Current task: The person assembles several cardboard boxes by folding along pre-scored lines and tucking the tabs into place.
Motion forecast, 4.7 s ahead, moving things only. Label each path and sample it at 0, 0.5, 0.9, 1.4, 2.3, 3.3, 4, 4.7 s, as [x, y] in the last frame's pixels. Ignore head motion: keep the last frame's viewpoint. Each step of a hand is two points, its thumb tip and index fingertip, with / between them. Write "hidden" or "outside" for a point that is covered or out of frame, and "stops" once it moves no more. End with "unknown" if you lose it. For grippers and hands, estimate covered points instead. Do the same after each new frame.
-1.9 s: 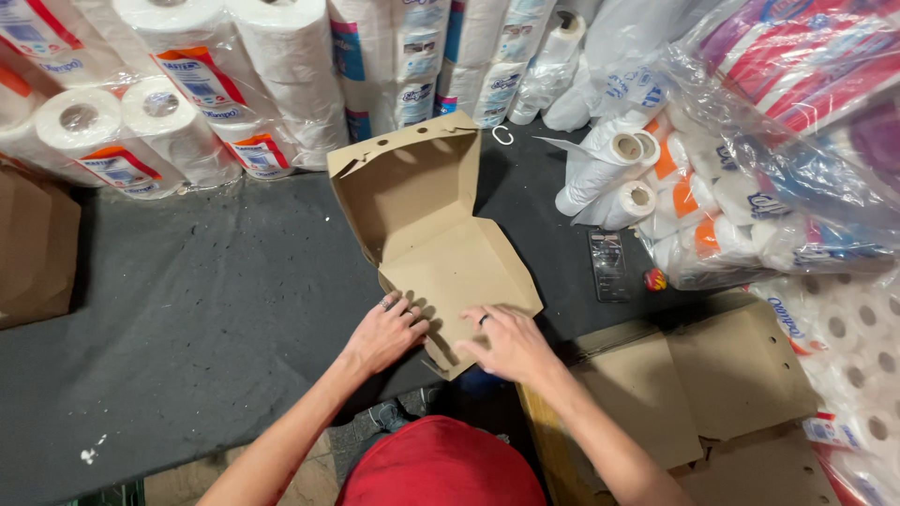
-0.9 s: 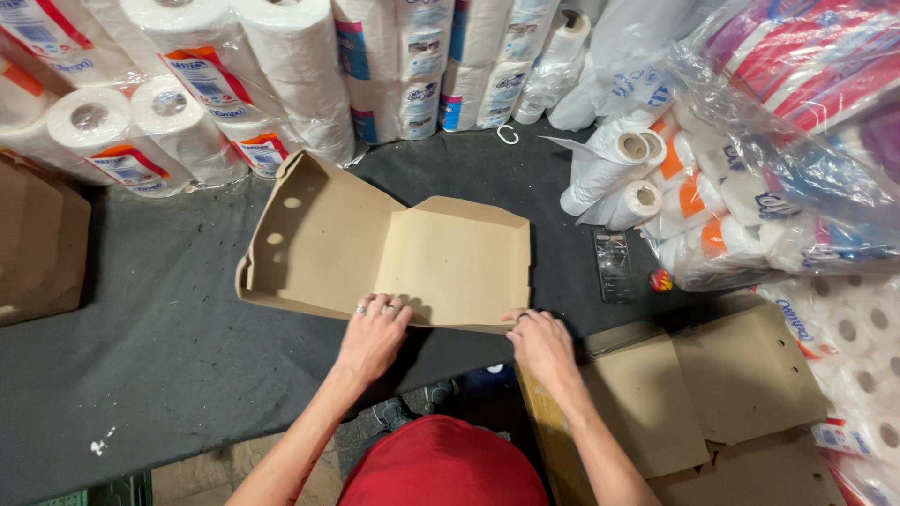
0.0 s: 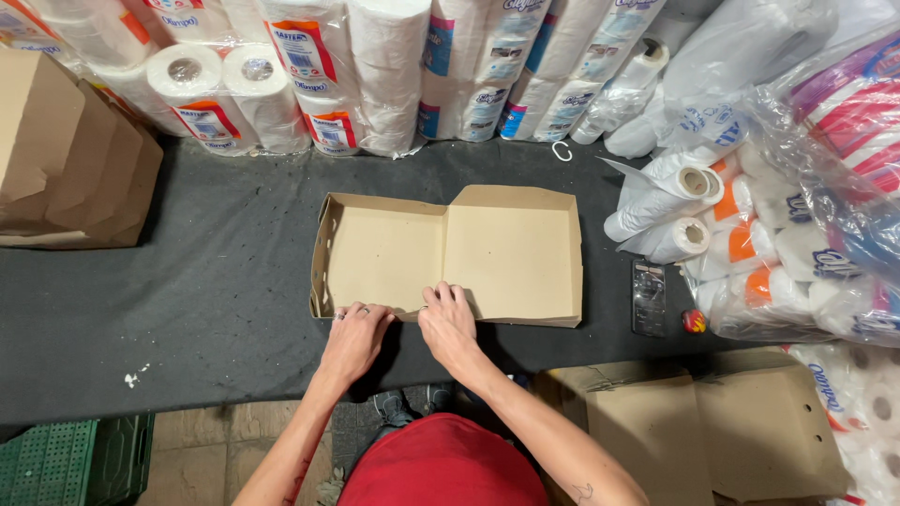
brown cardboard clamshell box: [446, 259] [444, 260] [440, 240] [436, 229] [432, 229] [434, 237] [421, 295] outside
left hand: [390, 321]/[391, 320] [313, 344]/[326, 330] [395, 388]/[431, 369] [458, 343]/[463, 335] [357, 353]/[369, 346] [371, 352]/[374, 344] [370, 335]/[353, 320] outside
right hand: [429, 323]/[433, 325] [476, 337]/[483, 328] [508, 259]/[520, 239] [483, 347]/[485, 330] [457, 361]/[460, 355] [497, 263]/[504, 232] [469, 328]/[486, 312] [487, 332]/[504, 306]

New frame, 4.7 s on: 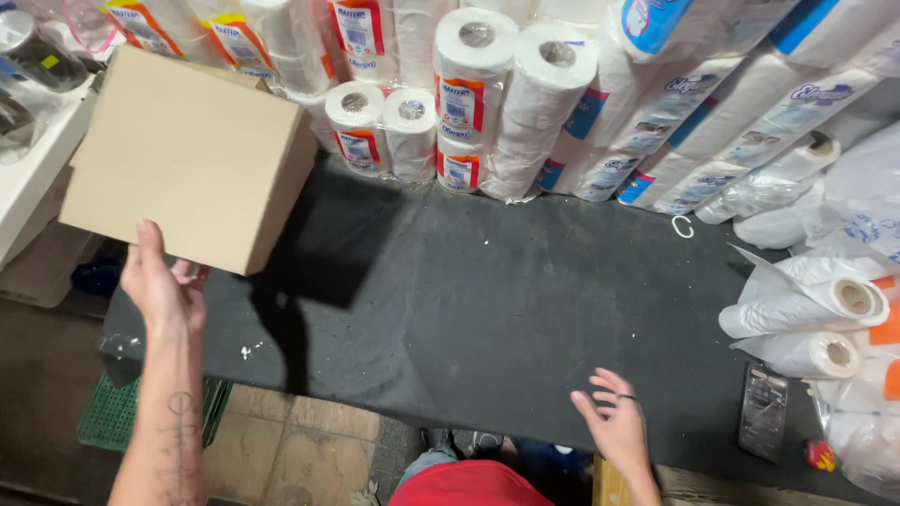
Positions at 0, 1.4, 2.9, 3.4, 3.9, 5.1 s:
brown cardboard clamshell box: outside outside outside [763, 490] [556, 344] [520, 312]
left hand: [141, 222]/[137, 231] [430, 320]/[421, 319] [554, 470]/[546, 472] [588, 504]/[589, 426] [481, 373]/[471, 361] [516, 371]/[515, 368]
right hand: [578, 396]/[599, 373] outside outside [694, 497]/[717, 434] [493, 418]/[488, 366] [570, 391]/[570, 385]

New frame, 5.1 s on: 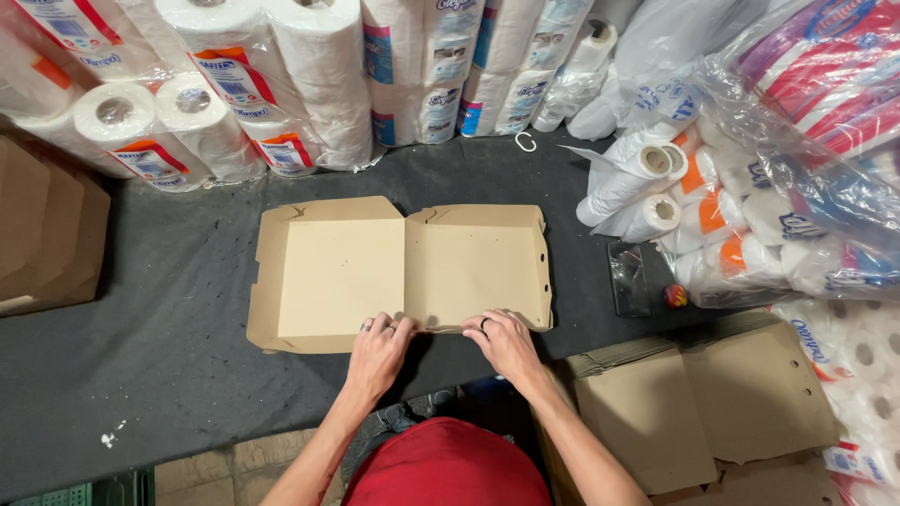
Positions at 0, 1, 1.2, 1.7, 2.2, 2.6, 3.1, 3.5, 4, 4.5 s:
brown cardboard clamshell box: [404, 275] [450, 256] [452, 251] [456, 249] [454, 263] [454, 264] [414, 249] [410, 253] [408, 252] [436, 271]
left hand: [411, 334]/[409, 332] [351, 362]/[349, 358] [352, 359]/[351, 355] [382, 344]/[369, 340] [360, 331]/[367, 324] [429, 334]/[417, 321] [459, 325]/[447, 320] [465, 330]/[455, 327] [456, 337]/[450, 329] [402, 338]/[396, 336]
right hand: [465, 332]/[464, 327] [454, 341]/[444, 325] [416, 338]/[427, 336] [431, 338]/[426, 339] [462, 361]/[466, 363] [530, 299]/[528, 297] [518, 366]/[521, 345] [528, 358]/[532, 351] [511, 346]/[514, 329] [462, 349]/[465, 329]

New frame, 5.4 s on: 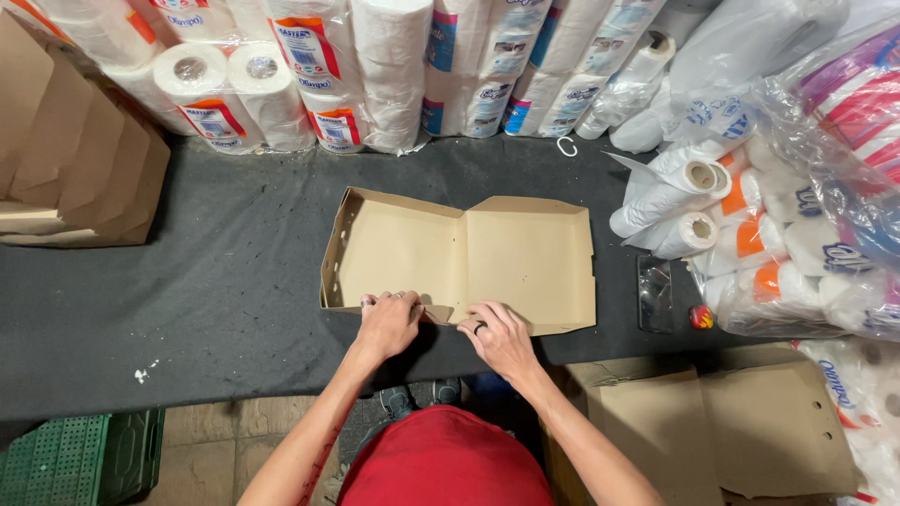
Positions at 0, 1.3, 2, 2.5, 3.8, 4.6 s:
brown cardboard clamshell box: [461, 263] [464, 226] [465, 213] [462, 215] [462, 215] [460, 279]
left hand: [419, 309]/[417, 310] [432, 370]/[454, 358] [476, 350]/[467, 326] [367, 327]/[371, 320] [380, 326]/[383, 317] [354, 295]/[373, 296]
right hand: [463, 325]/[466, 326] [523, 249]/[533, 236] [487, 345]/[491, 336] [481, 348]/[477, 327] [485, 349]/[482, 318] [528, 289]/[527, 301]

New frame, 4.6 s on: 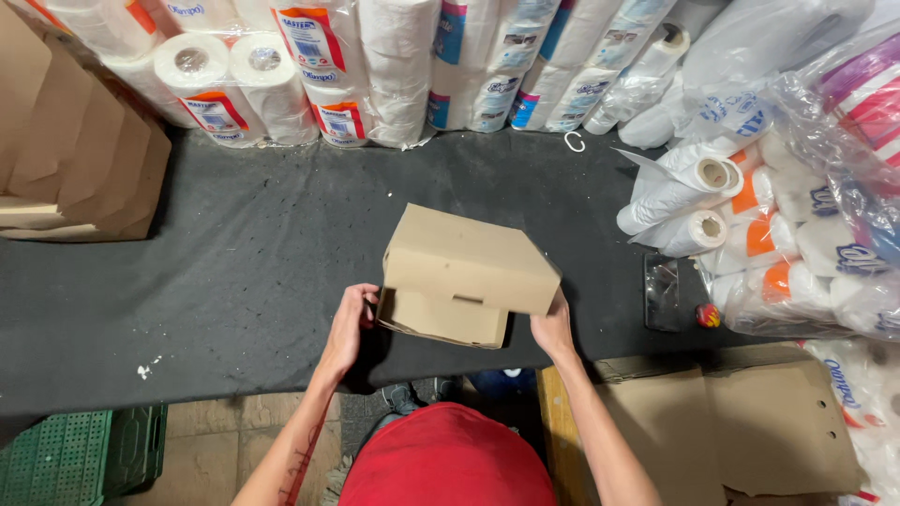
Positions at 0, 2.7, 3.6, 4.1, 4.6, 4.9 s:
brown cardboard clamshell box: [710, 432] [710, 432] [756, 442] [533, 263] [439, 255] [440, 250]
left hand: [357, 290]/[376, 291] [225, 258]/[237, 258] [454, 353]/[449, 350] [483, 359]/[468, 335] [380, 309]/[361, 326] [422, 325]/[433, 302]
right hand: [533, 285]/[531, 297] [578, 450]/[603, 429] [857, 502]/[862, 475] [451, 285]/[451, 232] [441, 347]/[437, 320] [490, 328]/[488, 322]

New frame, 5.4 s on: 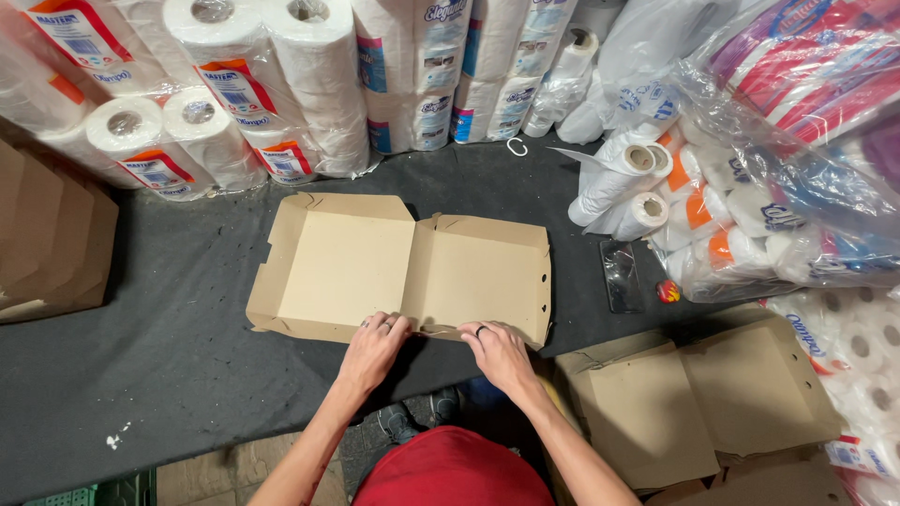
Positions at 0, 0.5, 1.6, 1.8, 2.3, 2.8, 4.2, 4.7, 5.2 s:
brown cardboard clamshell box: [405, 274] [414, 273] [446, 261] [448, 259] [453, 273] [419, 252] [407, 264] [408, 262] [438, 276]
left hand: [406, 335]/[401, 334] [421, 335]/[419, 321] [379, 357]/[375, 339] [381, 357]/[375, 338] [371, 331]/[382, 326] [455, 340]/[443, 327] [466, 341]/[456, 337] [451, 348]/[450, 330] [398, 342]/[395, 340]
right hand: [464, 334]/[459, 330] [465, 331]/[467, 337] [423, 341]/[427, 343] [429, 346]/[429, 347] [505, 338]/[510, 341] [488, 372]/[495, 330] [524, 354]/[532, 346] [513, 349]/[508, 330] [468, 343]/[466, 332]

